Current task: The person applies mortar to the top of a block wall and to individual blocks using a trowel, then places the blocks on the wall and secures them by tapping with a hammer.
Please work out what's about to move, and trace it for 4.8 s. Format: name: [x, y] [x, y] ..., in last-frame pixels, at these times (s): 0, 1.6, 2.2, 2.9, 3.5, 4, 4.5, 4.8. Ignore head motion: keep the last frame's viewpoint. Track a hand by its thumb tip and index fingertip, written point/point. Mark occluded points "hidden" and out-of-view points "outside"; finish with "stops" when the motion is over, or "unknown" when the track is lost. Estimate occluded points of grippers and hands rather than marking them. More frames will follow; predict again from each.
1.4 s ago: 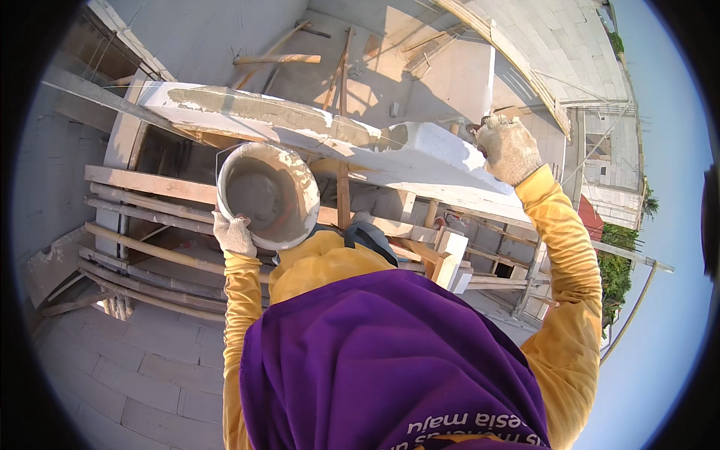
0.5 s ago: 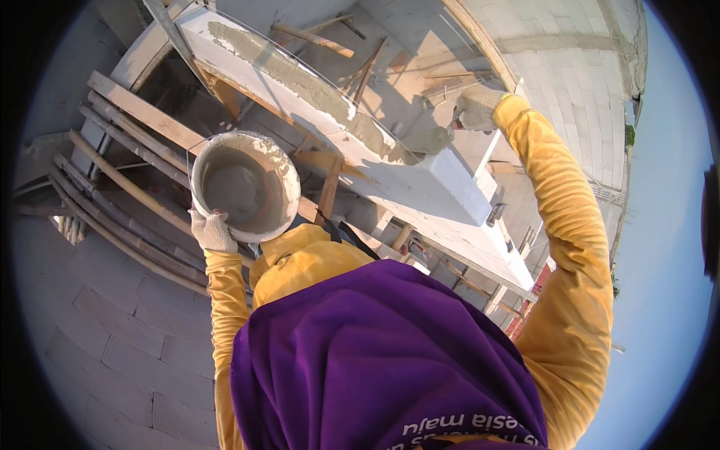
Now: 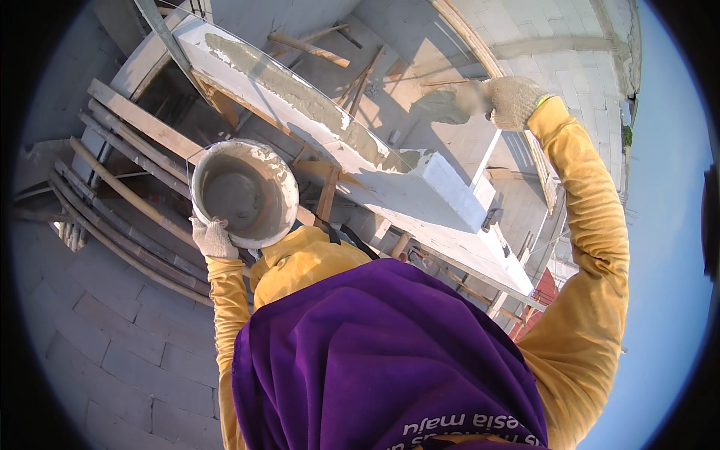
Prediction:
mortar bucket: [244, 193] [288, 197] [287, 188] [286, 190] [300, 199] [360, 235] [402, 288] [417, 298]
mortar trowel: [452, 106] [309, 167] [322, 215] [379, 232] [347, 220] [381, 251] [447, 272] [429, 317]
left hand: [212, 217]/[200, 200] [293, 228]/[262, 180] [253, 216]/[237, 184] [254, 207]/[244, 179] [266, 208]/[266, 187] [379, 219]/[384, 198] [410, 279]/[423, 256] [392, 281]/[411, 253]
right hand: [498, 114]/[497, 105] [325, 207]/[324, 193] [353, 239]/[344, 243] [397, 237]/[380, 246] [351, 251]/[353, 251] [387, 268]/[387, 264] [434, 278]/[444, 270] [437, 312]/[438, 314]

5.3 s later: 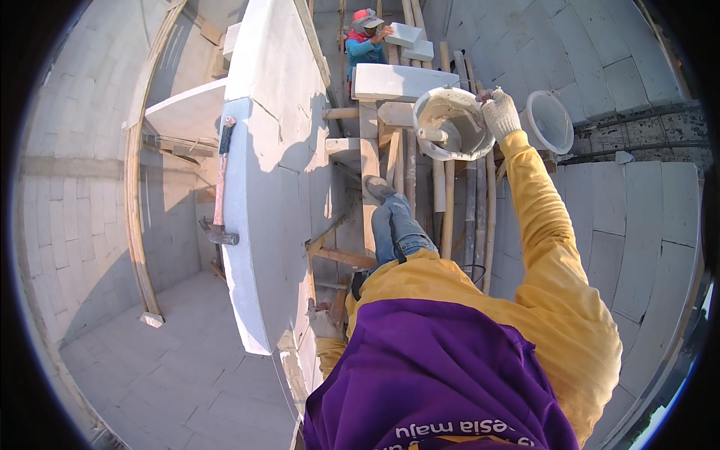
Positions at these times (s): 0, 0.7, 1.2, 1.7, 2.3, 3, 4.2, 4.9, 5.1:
mortar bucket: [452, 124] [500, 134] [501, 141] [499, 134] [500, 125] [495, 121] [498, 104] stops
mortar trowel: [439, 133] [487, 117] [488, 123] [482, 114] [482, 104] [473, 97] hidden hidden hidden
left hand: [312, 303]/[311, 297] [261, 274]/[269, 272] [258, 290]/[262, 286] [261, 285]/[264, 283] [265, 284]/[270, 279] [308, 265]/[313, 261] [384, 120]/[376, 131] stops
right hand: [482, 96]/[478, 99] [516, 108]/[511, 112] [494, 119]/[492, 120] [488, 115]/[493, 115] [502, 80]/[508, 80] [471, 88]/[477, 81] [414, 86]/[419, 104] [410, 91]/[410, 96] [410, 85]/[410, 87]

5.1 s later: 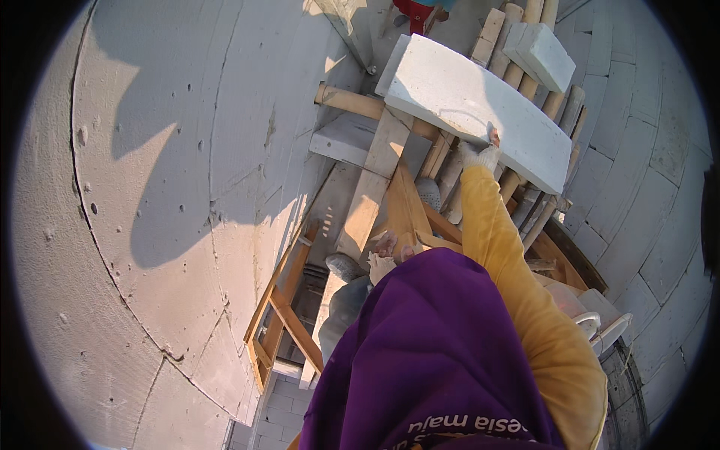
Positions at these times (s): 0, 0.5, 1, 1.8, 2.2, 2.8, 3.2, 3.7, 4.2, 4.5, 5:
large white concrete block: [478, 110] [462, 147] [441, 360] outside hidden hidden outside outside outside outside outside
left hand: [398, 238]/[383, 230] [403, 234]/[392, 229] [298, 313]/[341, 297] outside/[298, 439] outside outside outside outside outside outside [252, 422]/[252, 410]
right hand: [494, 129]/[491, 124] [533, 165]/[516, 156] [556, 400]/[531, 334] unknown

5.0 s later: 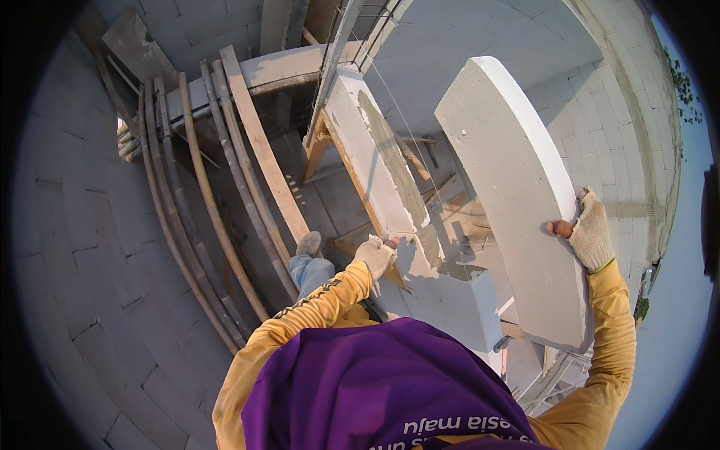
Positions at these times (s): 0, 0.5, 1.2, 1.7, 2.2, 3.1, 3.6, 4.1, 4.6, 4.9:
large white concrete block: [520, 202] [448, 123] [436, 171] [433, 180] [445, 200] [430, 195] [424, 186] [425, 184] [423, 174] [423, 174]
left hand: [396, 242]/[393, 243] [412, 204]/[399, 203] [409, 180]/[406, 202] [410, 199]/[406, 203] [401, 215]/[406, 208] [408, 228]/[411, 221] [404, 230]/[411, 218] [401, 231]/[410, 219] [397, 221]/[399, 215] [378, 184]/[377, 187]
right hand: [551, 229]/[569, 205] [477, 133]/[494, 115] [426, 144]/[450, 125] [420, 164]/[443, 147] [421, 179]/[444, 168] [426, 184]/[452, 164] [424, 186]/[450, 158] [425, 184]/[446, 162] [446, 183]/[459, 167] [503, 229]/[505, 221]

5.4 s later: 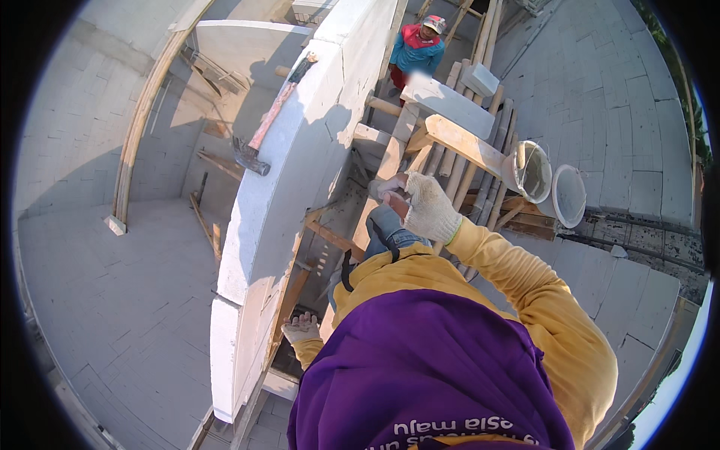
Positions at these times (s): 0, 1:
left hand: [282, 319]/[290, 315] [218, 338]/[233, 335]
right hand: [384, 200]/[388, 192] [315, 89]/[307, 87]

